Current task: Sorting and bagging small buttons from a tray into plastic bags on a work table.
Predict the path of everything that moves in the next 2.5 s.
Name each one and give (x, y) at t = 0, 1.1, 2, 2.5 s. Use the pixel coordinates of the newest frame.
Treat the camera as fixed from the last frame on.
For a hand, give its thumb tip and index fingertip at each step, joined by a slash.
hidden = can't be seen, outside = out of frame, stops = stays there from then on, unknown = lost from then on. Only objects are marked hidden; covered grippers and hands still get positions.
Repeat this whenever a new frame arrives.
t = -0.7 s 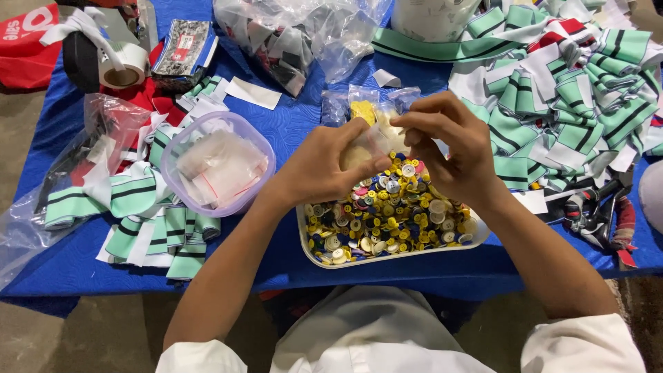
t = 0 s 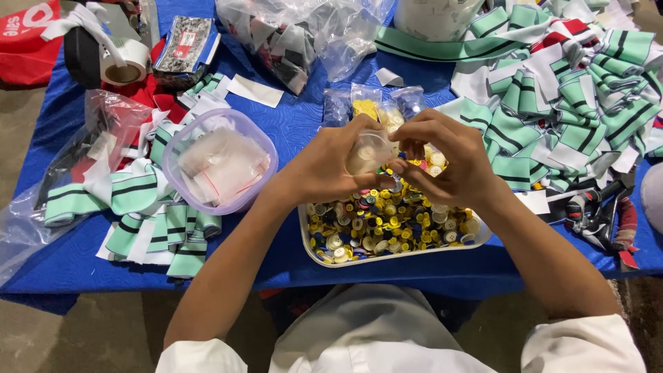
small clear plastic bag of cream buttons: (369, 152) (370, 154) (367, 148) (370, 139)
left hand: (393, 186)/(385, 136) (383, 169)/(386, 140) (382, 171)/(391, 139) (387, 165)/(378, 139)
right hand: (393, 160)/(390, 140) (394, 157)/(368, 144) (397, 146)/(385, 142) (413, 138)/(403, 125)

